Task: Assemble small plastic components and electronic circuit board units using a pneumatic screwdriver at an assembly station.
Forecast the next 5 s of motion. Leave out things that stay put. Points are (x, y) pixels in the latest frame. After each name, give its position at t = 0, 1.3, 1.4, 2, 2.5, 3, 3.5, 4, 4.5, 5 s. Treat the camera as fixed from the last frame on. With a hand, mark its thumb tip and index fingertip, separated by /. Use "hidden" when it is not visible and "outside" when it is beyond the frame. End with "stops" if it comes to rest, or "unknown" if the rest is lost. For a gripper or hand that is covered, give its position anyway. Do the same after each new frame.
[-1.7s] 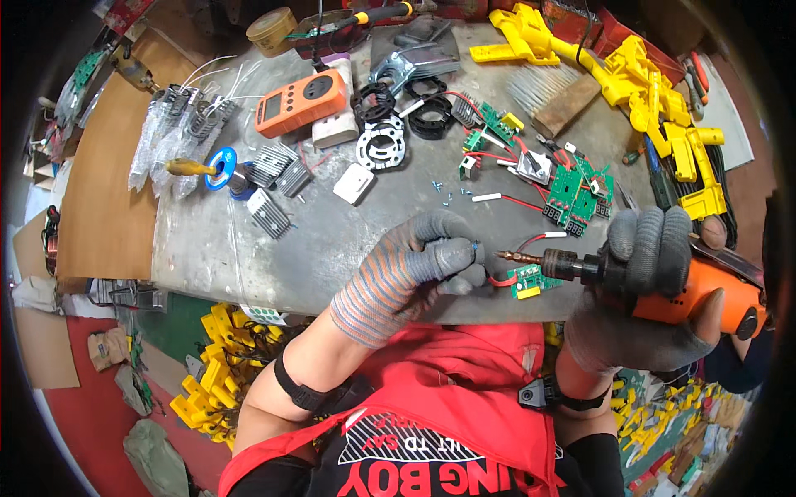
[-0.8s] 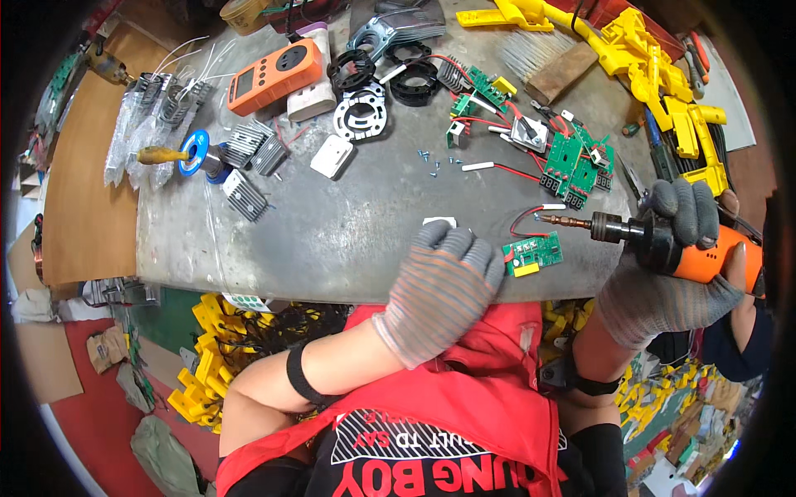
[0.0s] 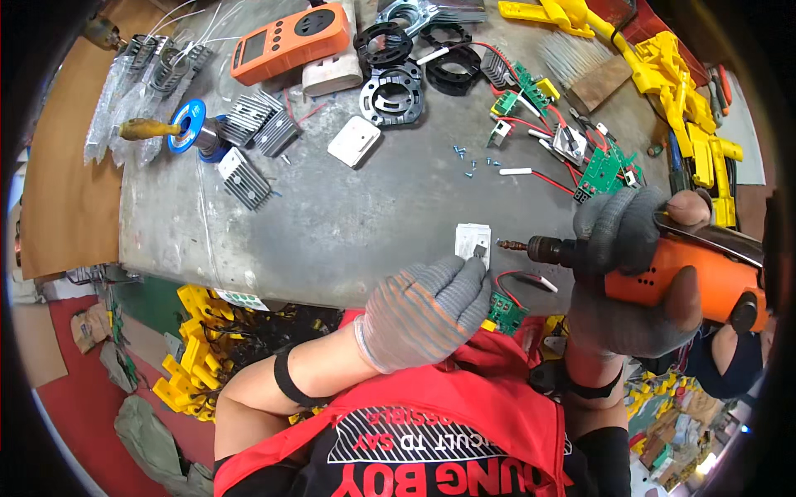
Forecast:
orange pneumatic screwdriver: (659, 270) (635, 222) (636, 219) (674, 243) (693, 290) (697, 286) (698, 276) (667, 272) (664, 270) (640, 193)
small bluish screw: (496, 241) hidden hidden (504, 241) (503, 263) (510, 268) (512, 254) (489, 248) hidden hidden
left hand: (464, 306)/(482, 285) (486, 272)/(476, 237) (487, 269)/(475, 237) (489, 266)/(474, 233) (504, 269)/(503, 251) (510, 276)/(504, 250) (491, 290)/(461, 251) (488, 272)/(465, 261) (491, 271)/(472, 257) (498, 271)/(473, 242)
right hand: (698, 276)/(672, 186) (604, 206)/(601, 140) (603, 202)/(603, 139) (694, 229)/(671, 149) (744, 304)/(729, 196) (746, 302)/(731, 201) (737, 291)/(713, 190) (677, 272)/(656, 178) (656, 269)/(634, 179) (538, 197)/(557, 129)

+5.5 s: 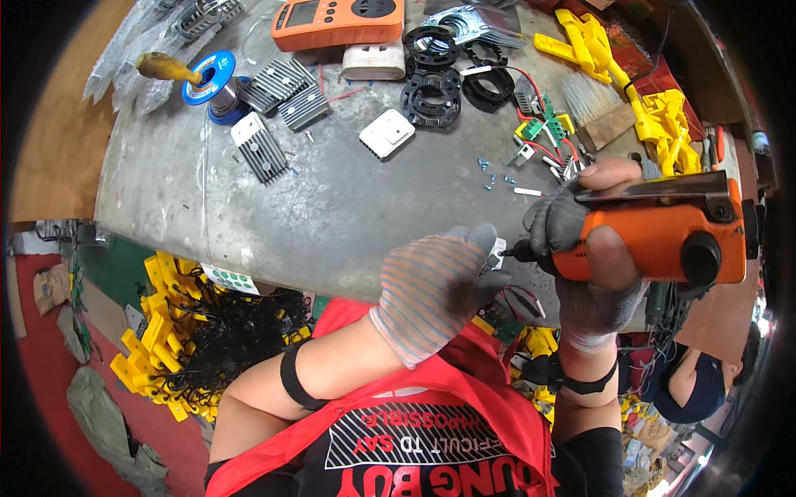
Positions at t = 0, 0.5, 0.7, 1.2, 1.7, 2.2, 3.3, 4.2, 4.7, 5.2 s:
orange pneumatic screwdriver: (641, 239) (641, 254) (640, 254) (642, 266) (642, 238) (635, 244) (652, 236) (657, 219) (656, 213) (684, 221)
left hand: (505, 280)/(481, 254) (503, 285)/(487, 263) (497, 274)/(488, 249) (493, 276)/(485, 249) (497, 283)/(489, 251) (496, 278)/(487, 249) (666, 293)/(693, 266) (636, 252)/(679, 202) (668, 284)/(666, 196) (669, 268)/(668, 215)
right hand: (571, 233)/(591, 178) (573, 243)/(593, 184) (570, 238)/(589, 187) (595, 253)/(594, 209) (596, 232)/(609, 175) (588, 238)/(591, 194) (560, 221)/(565, 180) (535, 216)/(551, 180) (543, 215)/(540, 215) (602, 235)/(599, 172)

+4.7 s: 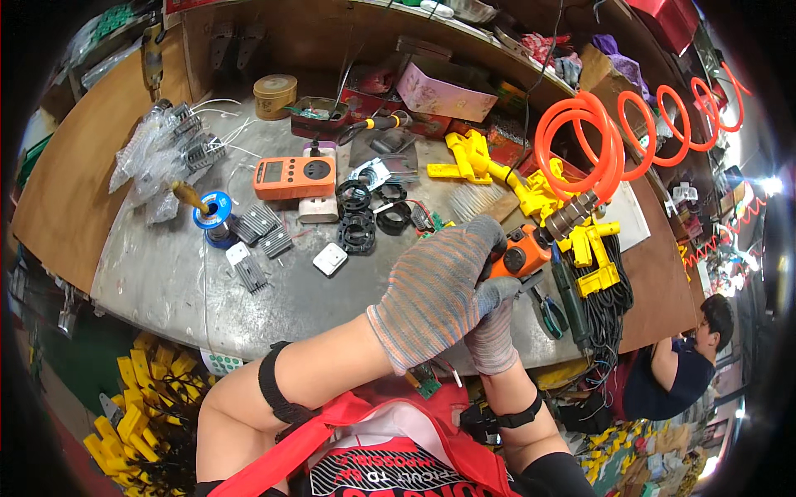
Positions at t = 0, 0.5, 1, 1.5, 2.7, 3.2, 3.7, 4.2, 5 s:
orange pneumatic screwdriver: (515, 258) (525, 252) (555, 248) (507, 276) (500, 285) (506, 283) (477, 276) (488, 251) (491, 278)
left hand: (515, 289)/(492, 243) (513, 281)/(498, 253) (514, 274)/(512, 253) (357, 318)/(363, 291) (421, 353)/(404, 326) (418, 354)/(401, 329) (425, 326)/(416, 293) (491, 304)/(511, 291) (397, 298)/(394, 274)
right hand: (447, 295)/(444, 295) (474, 286)/(469, 250) (446, 307)/(459, 270) (459, 291)/(466, 257) (472, 281)/(469, 262) (467, 285)/(468, 265) (431, 294)/(438, 273) (458, 275)/(465, 267) (440, 298)/(442, 287)

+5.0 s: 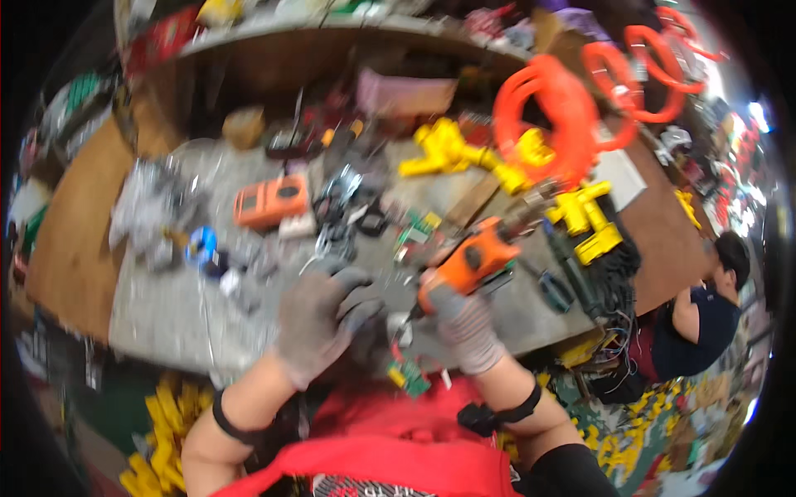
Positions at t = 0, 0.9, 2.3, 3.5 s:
orange pneumatic screwdriver: (466, 265) (491, 271) (514, 270) (547, 265)
green circuit board with red wires: (409, 378) (415, 381) (403, 384) (331, 327)
left hand: (370, 301)/(362, 279) (414, 336)/(401, 325) (419, 330)/(410, 327) (331, 294)/(332, 267)
right hand: (419, 294)/(417, 283) (456, 273)/(459, 240) (505, 264)/(484, 241) (559, 248)/(538, 245)

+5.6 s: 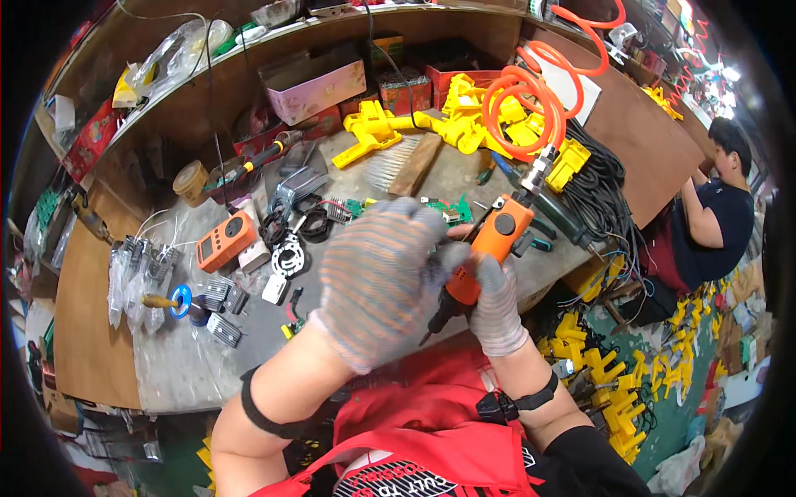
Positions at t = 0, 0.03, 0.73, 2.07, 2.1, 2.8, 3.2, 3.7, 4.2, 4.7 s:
orange pneumatic screwdriver: (488, 250) (487, 248) (489, 233) (465, 248) (465, 248) (478, 226) (471, 224) (461, 245) (465, 239) (471, 251)
left hand: (454, 250)/(430, 233) (468, 254)/(446, 234) (470, 258)/(464, 240) (442, 260)/(420, 231) (449, 259)/(427, 227) (465, 251)/(441, 230) (469, 243)/(434, 232) (455, 266)/(422, 232) (461, 248)/(417, 239) (415, 245)/(400, 234)
right hand: (469, 254)/(458, 237) (470, 254)/(458, 237) (441, 277)/(443, 247) (449, 259)/(435, 245) (449, 258)/(433, 245) (449, 254)/(437, 235) (427, 261)/(429, 236) (446, 257)/(438, 246) (439, 268)/(436, 248) (447, 256)/(445, 241)

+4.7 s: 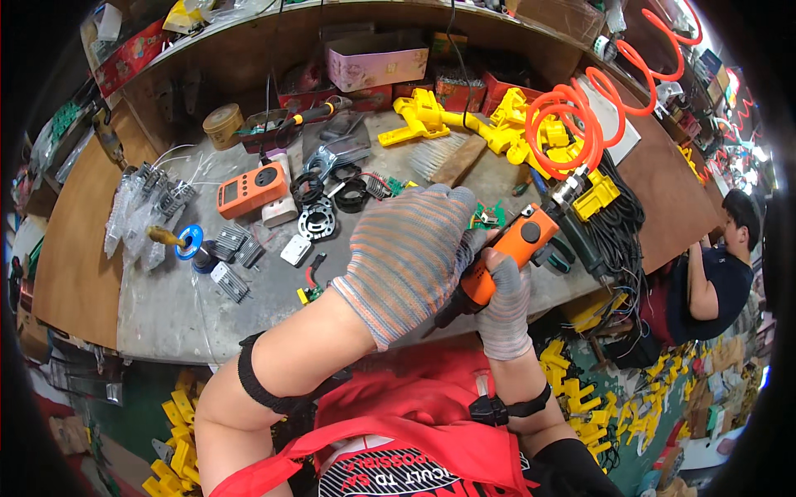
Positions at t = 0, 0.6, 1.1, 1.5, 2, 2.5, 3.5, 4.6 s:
orange pneumatic screwdriver: (510, 252) (532, 256) (524, 256) (535, 258) (532, 256) (482, 243) (461, 236) (434, 240)
green circuit board with red wires: (310, 294) (310, 294) (310, 294) (308, 298) (321, 306) hidden hidden hidden
left hand: (470, 234)/(458, 219) (309, 265)/(310, 247) (334, 335)/(307, 284) (321, 307)/(302, 279) (334, 289)/(332, 276) (377, 326)/(385, 305) (390, 327)/(388, 312) (402, 323)/(390, 300)
right hand: (489, 252)/(487, 238) (510, 248)/(516, 224) (500, 262)/(511, 226) (503, 262)/(516, 232) (507, 255)/(509, 230) (489, 230)/(465, 202) (431, 241)/(432, 211) (399, 253)/(406, 226)

